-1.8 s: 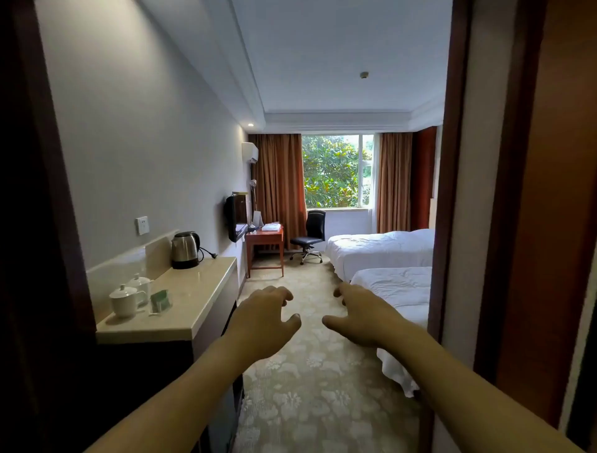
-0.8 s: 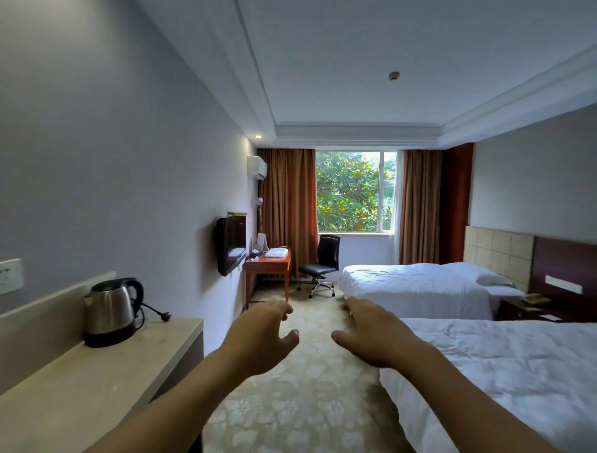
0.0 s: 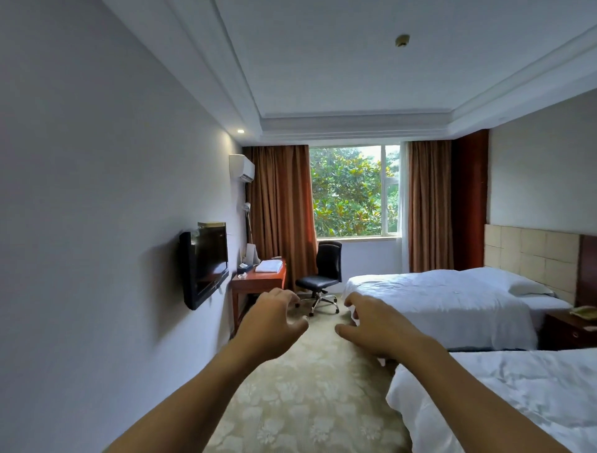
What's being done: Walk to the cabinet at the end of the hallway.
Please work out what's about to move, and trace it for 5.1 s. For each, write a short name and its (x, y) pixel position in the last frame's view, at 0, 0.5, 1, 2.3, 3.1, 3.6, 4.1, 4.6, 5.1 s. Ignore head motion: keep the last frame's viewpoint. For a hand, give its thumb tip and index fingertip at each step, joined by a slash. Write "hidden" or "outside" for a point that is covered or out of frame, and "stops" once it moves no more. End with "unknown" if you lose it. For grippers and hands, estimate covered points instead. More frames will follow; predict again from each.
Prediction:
left hand: (310, 320)/(302, 297) (310, 267)/(304, 256) (303, 237)/(301, 232) (312, 226)/(310, 224) (301, 224)/(299, 222) (272, 227)/(268, 226) (241, 233)/(235, 231) (267, 238)/(266, 237) (305, 241)/(308, 239)
right hand: (335, 327)/(343, 306) (323, 268)/(328, 261) (313, 237)/(317, 231) (319, 227)/(321, 224) (305, 225)/(307, 223) (277, 227)/(276, 224) (243, 231)/(236, 228) (263, 238)/(255, 236) (294, 239)/(290, 237)

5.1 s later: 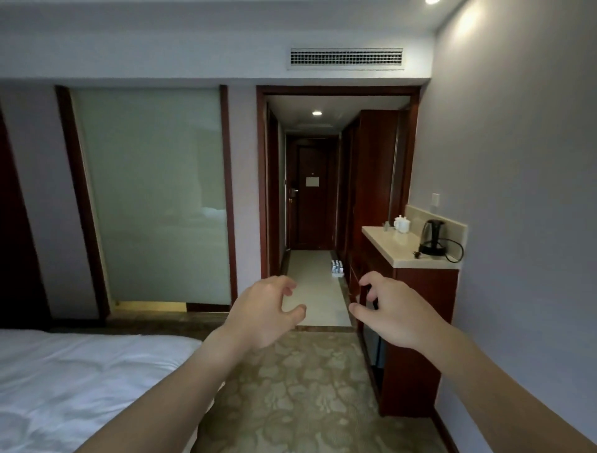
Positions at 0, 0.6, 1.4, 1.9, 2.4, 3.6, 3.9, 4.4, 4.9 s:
left hand: (304, 299)/(297, 277) (294, 253)/(291, 242) (307, 214)/(305, 208) (307, 199)/(306, 195) (315, 196)/(314, 192) (313, 188)/(312, 186) (316, 185)/(315, 183) (320, 187)/(320, 185) (330, 200)/(331, 200)
right hand: (345, 298)/(354, 273) (315, 255)/(323, 243) (319, 216)/(322, 211) (315, 200)/(319, 196) (320, 196)/(322, 194) (315, 188)/(317, 187) (318, 184)/(320, 183) (322, 187)/(324, 186) (331, 202)/(334, 202)

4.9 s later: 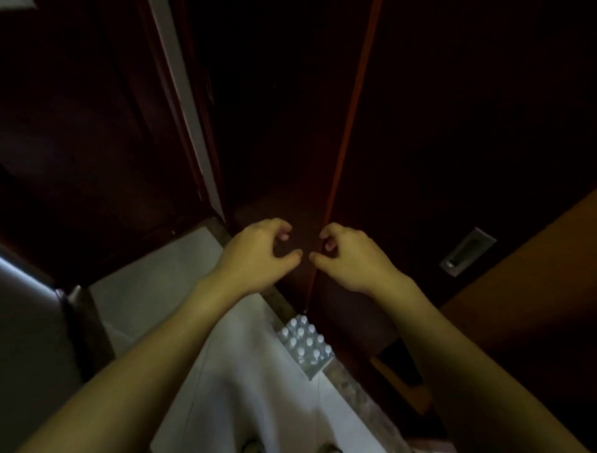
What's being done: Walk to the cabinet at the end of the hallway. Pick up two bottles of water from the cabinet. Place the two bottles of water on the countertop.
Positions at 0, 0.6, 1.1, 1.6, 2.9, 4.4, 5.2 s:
clear water bottle with white cap: hidden (303, 335) (302, 356) (299, 343) (415, 109) hidden hidden
clear water bottle with white cap: hidden hidden (313, 357) (314, 344) (454, 126) hidden hidden
left hand: (304, 252)/(292, 228) (307, 338)/(303, 331) (307, 358)/(300, 345) (307, 350)/(298, 334) (459, 106)/(461, 43) unknown
right hand: (308, 255)/(318, 236) (312, 333)/(318, 326) (304, 357)/(314, 348) (305, 348)/(315, 339) (451, 70)/(452, 72) unknown

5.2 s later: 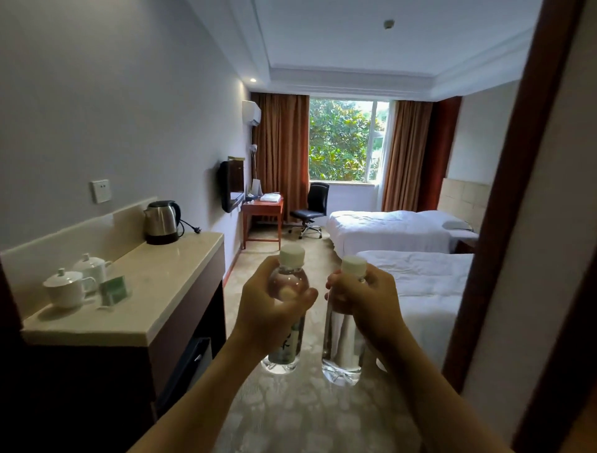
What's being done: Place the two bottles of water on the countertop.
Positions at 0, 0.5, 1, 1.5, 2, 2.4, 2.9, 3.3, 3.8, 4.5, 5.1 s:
clear water bottle with white cap: (286, 311) (287, 248) (283, 209) (233, 198) (163, 208) (153, 221) (149, 238) (144, 246) (124, 245) (114, 245) (115, 244)
clear water bottle with white cap: (346, 322) (321, 248) (303, 211) (249, 199) (172, 210) (160, 220) (158, 231) (153, 239) (132, 240) (124, 239) (121, 241)
left hand: (316, 292)/(301, 269) (304, 232)/(295, 223) (292, 202)/(285, 194) (238, 191)/(231, 186) (168, 200)/(158, 198) (154, 217)/(149, 211) (150, 234)/(142, 230) (157, 247)/(139, 246) (140, 249)/(127, 248) (130, 251)/(116, 246) (131, 250)/(118, 245)
right hand: (332, 279)/(332, 288) (316, 223)/(316, 228) (299, 199)/(299, 202) (239, 188)/(240, 191) (161, 200)/(162, 204) (149, 213)/(153, 214) (149, 226)/(152, 228) (161, 249)/(152, 245) (142, 251)/(132, 244) (132, 249)/(128, 243) (128, 251)/(125, 245)

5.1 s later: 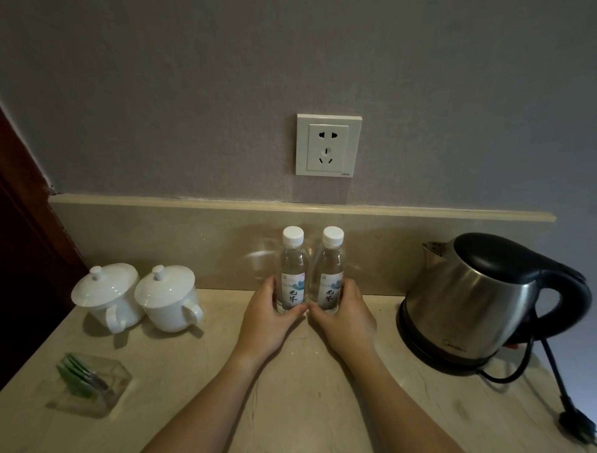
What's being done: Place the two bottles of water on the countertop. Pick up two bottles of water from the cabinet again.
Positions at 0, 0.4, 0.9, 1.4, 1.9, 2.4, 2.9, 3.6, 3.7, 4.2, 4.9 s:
left hand: (309, 306)/(294, 279) (310, 306)/(295, 279) (287, 293)/(266, 281) outside unknown
right hand: (308, 303)/(331, 284) (307, 303)/(329, 286) (324, 297)/(349, 273) outside unknown

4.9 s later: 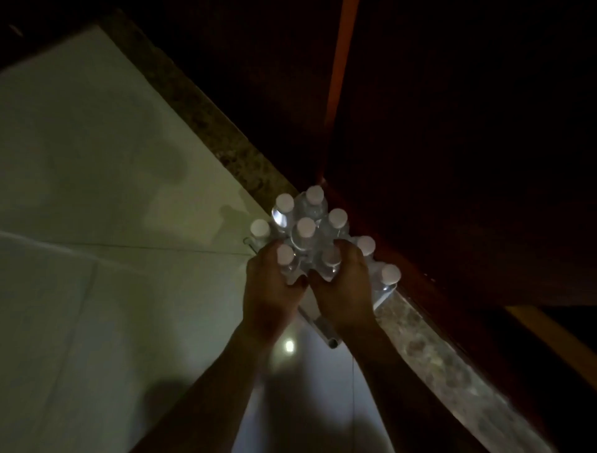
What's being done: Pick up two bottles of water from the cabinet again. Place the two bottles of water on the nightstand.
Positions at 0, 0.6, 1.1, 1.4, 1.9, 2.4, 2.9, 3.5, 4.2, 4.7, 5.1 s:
clear water bottle with white cap: (287, 264) (275, 192) hidden hidden hidden hidden hidden hidden hidden hidden hidden
clear water bottle with white cap: (328, 264) (360, 211) hidden hidden hidden hidden hidden hidden hidden hidden hidden
left hand: (314, 265)/(302, 246) (334, 229)/(290, 157) unknown
right hand: (304, 267)/(326, 240) (312, 238)/(366, 166) unknown

